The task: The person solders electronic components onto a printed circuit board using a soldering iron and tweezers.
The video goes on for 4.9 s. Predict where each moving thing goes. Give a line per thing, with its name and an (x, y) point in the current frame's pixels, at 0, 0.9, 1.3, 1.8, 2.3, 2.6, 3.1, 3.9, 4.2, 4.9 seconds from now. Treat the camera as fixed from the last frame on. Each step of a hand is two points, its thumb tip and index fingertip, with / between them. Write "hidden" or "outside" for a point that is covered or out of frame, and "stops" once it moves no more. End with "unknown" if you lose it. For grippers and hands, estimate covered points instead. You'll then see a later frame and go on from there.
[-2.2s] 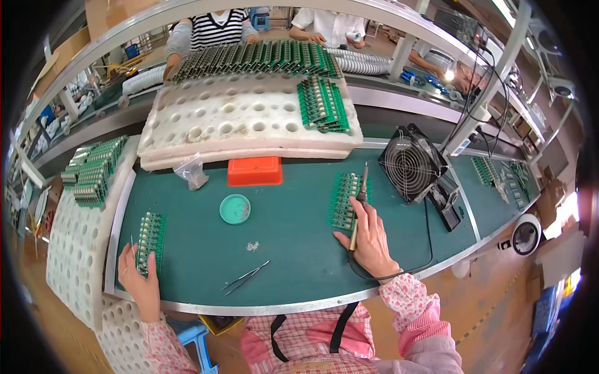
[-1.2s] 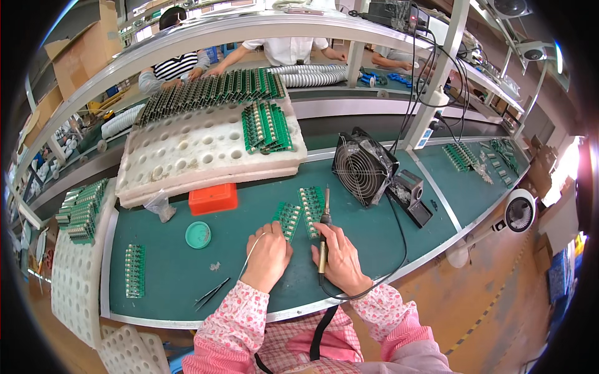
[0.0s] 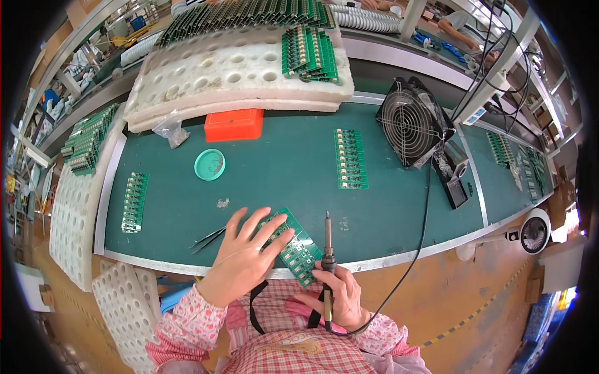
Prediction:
soldering iron: (328, 266) (305, 259) (300, 246) (318, 235) (320, 232) (320, 231) (318, 233) (317, 234) (318, 234) (329, 234)
metal tweezers: (210, 238) (224, 229) (219, 247) (207, 221) (210, 221) (210, 220) (210, 220) (240, 234) stops
solder wire: hidden (190, 240) (204, 246) (197, 228) (199, 230) (199, 229) (199, 228) (224, 240) stops
green circuit board panel: (295, 245) (281, 247) stops
left hand: (269, 257)/(291, 238) (220, 242)/(219, 233) (232, 252)/(231, 241) (219, 223)/(217, 214) (223, 225)/(221, 214) (223, 224)/(220, 213) (218, 223)/(219, 215) (255, 236)/(256, 226) stops
right hand: (302, 292)/(317, 269) (290, 283)/(286, 257) (286, 280)/(281, 248) (295, 267)/(301, 233) (293, 267)/(304, 233) (295, 266)/(305, 234) (294, 267)/(302, 235) (292, 267)/(303, 233) (293, 274)/(307, 235) (311, 252)/(322, 238)

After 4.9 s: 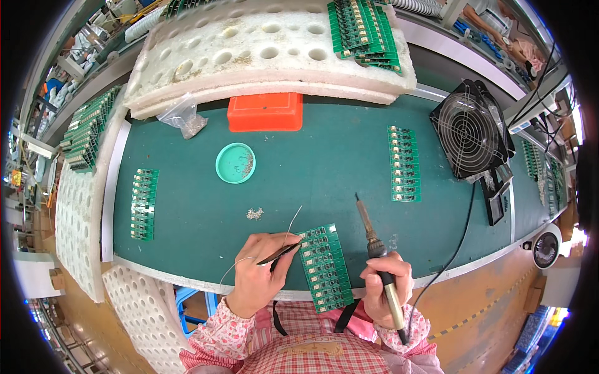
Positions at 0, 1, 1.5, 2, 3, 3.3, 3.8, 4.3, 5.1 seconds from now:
soldering iron: (379, 256) (362, 257) (360, 269) (346, 283) (350, 228) (355, 226) (358, 227) (356, 228) (365, 232)
metal tweezers: (278, 253) (282, 256) (285, 255) (287, 256) (245, 223) (244, 225) (246, 224) (244, 224) (283, 234)
solder wire: (256, 258) (259, 259) (260, 260) (262, 260) (226, 231) (225, 233) (227, 233) (226, 233) (263, 241)
green circuit board panel: (326, 267) (326, 267) (326, 267) (326, 267) (327, 244) stops
left hand: (290, 248)/(295, 239) (293, 251)/(296, 240) (293, 251)/(297, 239) (295, 251)/(299, 239) (256, 225)/(253, 218) (254, 225)/(252, 218) (256, 224)/(256, 216) (253, 224)/(255, 217) (294, 231)/(298, 224)
right hand: (358, 275)/(371, 260) (365, 269)/(368, 254) (353, 265)/(357, 263) (330, 280)/(337, 275) (333, 255)/(340, 223) (335, 254)/(345, 222) (338, 256)/(348, 223) (336, 256)/(347, 223) (340, 258)/(355, 227)

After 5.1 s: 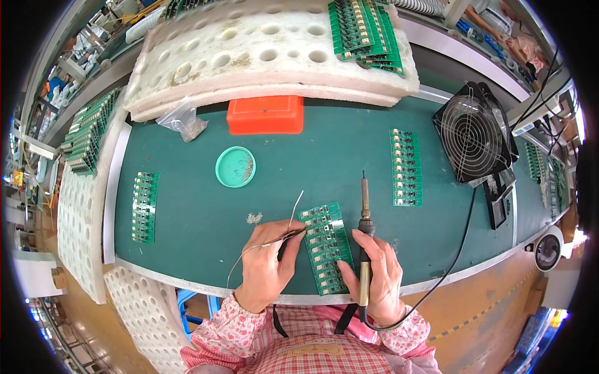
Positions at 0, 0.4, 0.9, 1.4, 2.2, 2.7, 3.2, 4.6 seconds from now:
soldering iron: (366, 237) (370, 241) (376, 248) (364, 243) (367, 262) (358, 266) (376, 263) (355, 235)
metal tweezers: (284, 237) (284, 239) (284, 241) (286, 240) (287, 241) (290, 242) (291, 237) (247, 232)
solder wire: (264, 244) (263, 246) (262, 248) (263, 247) (264, 247) (265, 248) (267, 244) (228, 241)

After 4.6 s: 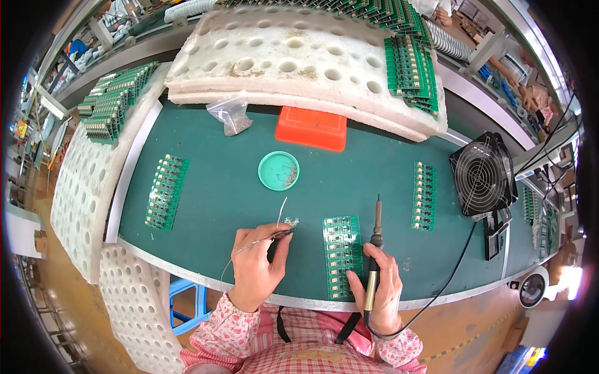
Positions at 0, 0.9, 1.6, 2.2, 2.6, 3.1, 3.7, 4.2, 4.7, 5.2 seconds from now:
soldering iron: (375, 251) (375, 251) (376, 253) (375, 253) (389, 270) (383, 263) (383, 266) (377, 275) (367, 282) (394, 289)
metal tweezers: (276, 235) (275, 238) (306, 251) (308, 253) stops
solder wire: (256, 241) (255, 245) (283, 255) stops
left hand: (285, 237)/(285, 233) (282, 237)/(286, 233) (315, 249)/(320, 243) (317, 250)/(323, 242) stops
right hand: (348, 274)/(370, 245) (347, 275)/(369, 246) (349, 275)/(370, 248) (349, 275)/(370, 247) (388, 275)/(388, 267) (385, 271)/(383, 262) (387, 271)/(384, 263) (376, 271)/(373, 270) (360, 280)/(361, 275) (386, 291)/(391, 284)

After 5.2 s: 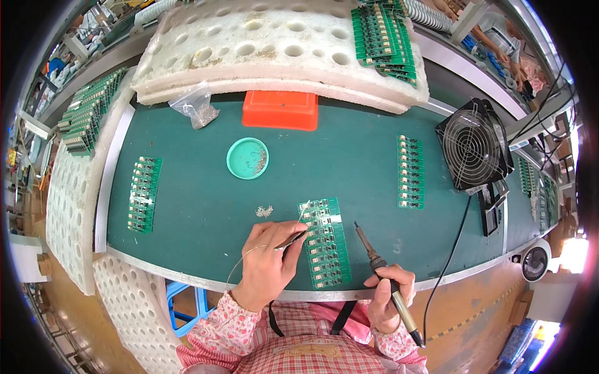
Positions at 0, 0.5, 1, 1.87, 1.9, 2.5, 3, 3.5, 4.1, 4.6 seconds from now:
soldering iron: (384, 275) (374, 255) (358, 262) (333, 252) (335, 251) (363, 233) (340, 244) (322, 240) (342, 229) (342, 229)
metal tweezers: (290, 240) (281, 221) (277, 244) (236, 212) (235, 210) (287, 239) (278, 253) (229, 246) (236, 232) (235, 236)
solder wire: (265, 245) (259, 227) (255, 253) (211, 212) (211, 212) (241, 249) (230, 258) (205, 248) (214, 238) (213, 242)
green circuit board panel: (325, 242) (325, 242) (325, 248) (311, 235) (312, 234) (313, 235) (313, 235) (298, 233) stops
pile of tiny components: (264, 211) (264, 211) (264, 211) (264, 211) (264, 211) (247, 211) (235, 211) stops
left hand: (300, 237)/(304, 228) (294, 224)/(293, 217) (292, 242)/(293, 233) (248, 220)/(245, 212) (246, 217)/(243, 209) (272, 249)/(265, 244) (262, 263)/(254, 258) (240, 245)/(242, 231) (245, 231)/(249, 224) (247, 234)/(250, 224)
right hand: (375, 277)/(380, 269) (362, 256)/(367, 248) (334, 276)/(348, 257) (311, 267)/(320, 244) (313, 267)/(322, 242) (332, 253)/(352, 222) (316, 267)/(329, 235) (301, 265)/(309, 230) (317, 254)/(332, 217) (318, 255)/(333, 219)

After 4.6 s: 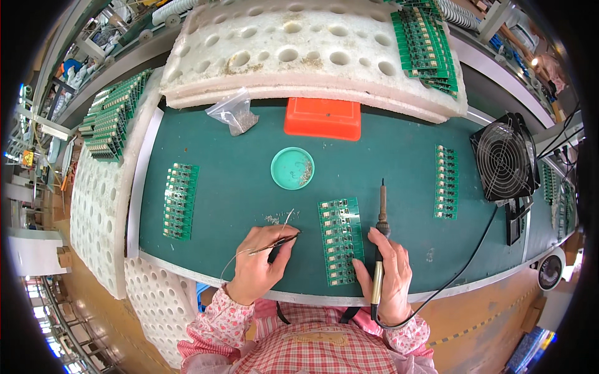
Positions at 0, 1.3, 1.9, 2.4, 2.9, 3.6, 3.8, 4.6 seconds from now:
soldering iron: (382, 238) (379, 240) (379, 242) (379, 243) (391, 270) (389, 270) (384, 275) (372, 277)
metal tweezers: (277, 243) (306, 241) (305, 244) (305, 245) (307, 246) (309, 247) (311, 247) (317, 243)
solder wire: (255, 250) (283, 248) (283, 249) (283, 249) (284, 249) (286, 249) stops
left hand: (289, 241)/(293, 232) (316, 238)/(322, 231) (314, 243)/(325, 229) stops

